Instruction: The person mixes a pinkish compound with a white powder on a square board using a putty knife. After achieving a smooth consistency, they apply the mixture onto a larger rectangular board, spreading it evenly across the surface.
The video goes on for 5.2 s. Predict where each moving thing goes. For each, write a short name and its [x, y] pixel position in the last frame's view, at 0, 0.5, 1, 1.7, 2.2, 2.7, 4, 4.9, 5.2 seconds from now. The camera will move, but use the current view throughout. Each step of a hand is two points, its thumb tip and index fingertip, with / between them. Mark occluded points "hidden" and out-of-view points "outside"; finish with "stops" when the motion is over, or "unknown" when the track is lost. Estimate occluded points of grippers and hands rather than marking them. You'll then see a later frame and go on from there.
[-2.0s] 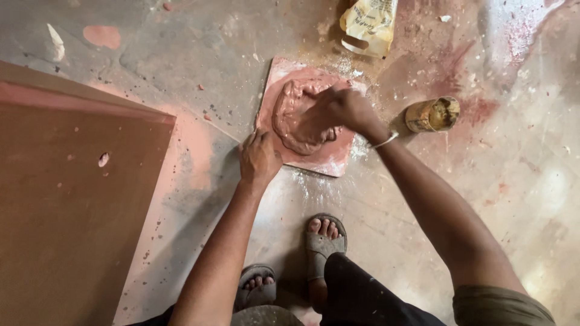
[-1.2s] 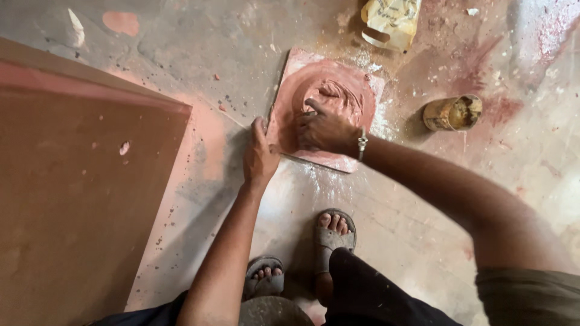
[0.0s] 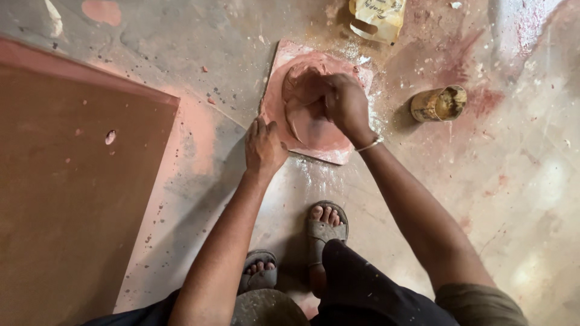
flat metal putty knife: [316, 92] [300, 112] [319, 90] [290, 114] [298, 71] [311, 126] [344, 98] [317, 80] [313, 132]
left hand: [279, 141]/[274, 129] [281, 139]/[271, 112] [276, 141]/[268, 109] [263, 121]/[241, 102] [275, 137]/[271, 116] [281, 138]/[273, 121] [279, 142]/[273, 119] [274, 140]/[272, 122] [275, 139]/[270, 117]
right hand: [329, 85]/[324, 79] [313, 104]/[309, 88] [334, 89]/[330, 85] [292, 134]/[295, 136] [307, 69]/[309, 65] [321, 129]/[318, 128] [362, 80]/[356, 83] [328, 84]/[337, 85] [315, 124]/[315, 124]

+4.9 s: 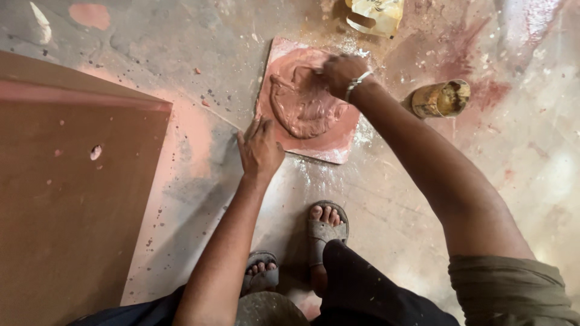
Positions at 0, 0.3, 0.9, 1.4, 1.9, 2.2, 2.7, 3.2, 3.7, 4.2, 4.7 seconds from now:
square mixing board with pink putty: [310, 100] [310, 100] [310, 100] [310, 100] [310, 100] [310, 100] [310, 100] [310, 100] [315, 105] [304, 84] [270, 64]
flat metal putty knife: [317, 78] [314, 132] [275, 86] [300, 86] [322, 129] [330, 94] [319, 134] [346, 131] [352, 146] [337, 140] [322, 108]
left hand: [274, 142]/[271, 123] [274, 141]/[269, 118] [253, 128]/[250, 118] [261, 127]/[258, 117] [272, 137]/[261, 115] [273, 135]/[258, 110] [271, 138]/[261, 116] [272, 142]/[261, 119] [272, 127]/[259, 113] [243, 99]/[233, 86] [220, 86]/[215, 87]
right hand: [328, 81]/[338, 82] [316, 123]/[316, 122] [274, 79]/[280, 80] [305, 106]/[314, 88] [325, 132]/[320, 125] [327, 101]/[328, 88] [313, 155]/[309, 143] [354, 131]/[355, 136] [362, 145]/[357, 143] [349, 138]/[347, 141] [335, 105]/[331, 103]

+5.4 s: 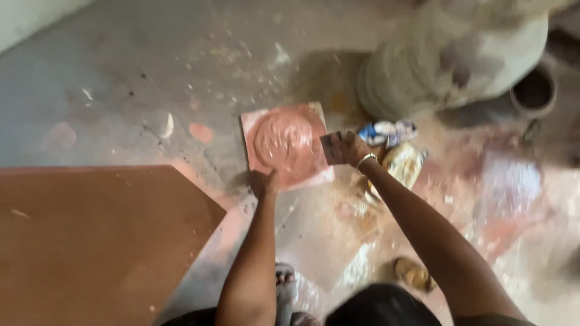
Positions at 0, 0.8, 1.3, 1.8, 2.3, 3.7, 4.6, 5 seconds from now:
square mixing board with pink putty: [287, 147] [291, 132] stops
flat metal putty knife: [336, 148] [273, 143] [274, 125] [304, 161] [315, 167] [294, 163] [297, 168] [307, 176]
left hand: [278, 169]/[255, 173] [259, 181]/[251, 173] [283, 183]/[268, 171] [282, 187]/[265, 171] [280, 182]/[267, 167] [275, 180]/[263, 165] [273, 175]/[262, 174] [271, 178]/[266, 177]
right hand: [334, 136]/[337, 137] [279, 153]/[272, 153] [278, 125]/[276, 122] [305, 156]/[305, 160] [327, 173]/[318, 170] [302, 170]/[291, 164] [306, 173]/[298, 166] [320, 185]/[306, 177]

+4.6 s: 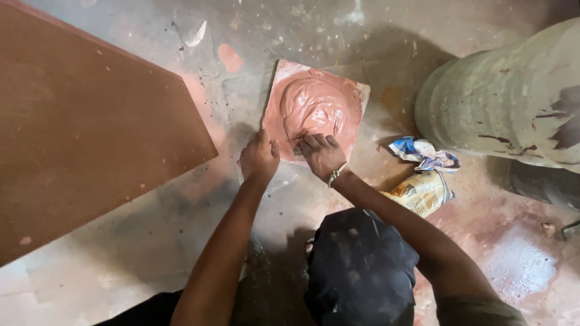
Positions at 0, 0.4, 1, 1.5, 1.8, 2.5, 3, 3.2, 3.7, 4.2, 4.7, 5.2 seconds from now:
flat metal putty knife: [303, 145] [309, 158] [286, 122] [226, 123] [217, 106] [224, 112] [216, 105] [226, 118] [217, 132] [223, 110] [219, 94] [213, 95]
left hand: [276, 141]/[266, 136] [273, 144]/[268, 140] [254, 151]/[248, 146] [254, 159]/[246, 156] [255, 159]/[248, 156] [252, 160]/[243, 156] [252, 166]/[245, 162] [252, 164]/[244, 160] [252, 166]/[246, 163] [252, 154]/[248, 151] [249, 164]/[245, 163] [253, 160]/[245, 161]
right hand: [308, 154]/[304, 144] [317, 171]/[307, 158] [287, 127]/[279, 123] [239, 137]/[226, 123] [222, 106]/[218, 112] [239, 138]/[227, 120] [222, 108]/[216, 114] [238, 120]/[226, 111] [237, 147]/[219, 129] [235, 114]/[222, 103] [232, 100]/[215, 90] [223, 112]/[213, 95]

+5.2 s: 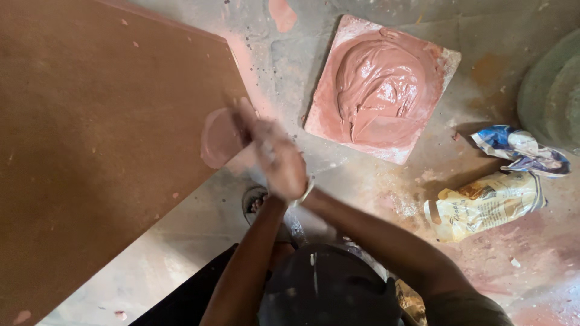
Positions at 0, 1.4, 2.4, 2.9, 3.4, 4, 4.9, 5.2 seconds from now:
flat metal putty knife: [248, 125] [188, 243] [205, 249] [245, 200] outside [200, 254] outside [197, 258]
left hand: [304, 161]/[297, 158] [324, 161]/[319, 152] [309, 198]/[306, 186] [299, 223]/[298, 212] [292, 213]/[288, 196] [289, 215]/[284, 202] [290, 246]/[281, 224] outside/[259, 301]
right hand: [257, 145]/[248, 126] [218, 242]/[194, 217] [205, 263]/[208, 240] [249, 195]/[253, 200] outside [199, 258]/[207, 260] outside [190, 258]/[204, 257]

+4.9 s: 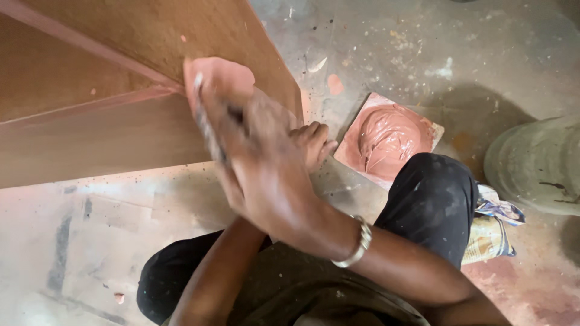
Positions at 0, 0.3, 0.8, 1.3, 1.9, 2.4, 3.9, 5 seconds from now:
flat metal putty knife: [207, 113] [296, 92] [210, 48] [215, 113] [213, 108] [197, 38] [322, 57] [307, 38]
left hand: [330, 146]/[321, 137] [327, 164]/[324, 152] [66, 79]/[74, 65] [44, 104]/[51, 85] [51, 146]/[50, 112] [57, 163]/[54, 122] [375, 74]/[377, 74] [356, 80]/[351, 90]
right hand: [220, 150]/[214, 93] [296, 86]/[297, 97] [240, 46]/[224, 62] [244, 114]/[209, 86] [249, 87]/[218, 92] [225, 71]/[191, 26] [322, 66]/[318, 50] [312, 36]/[307, 45]

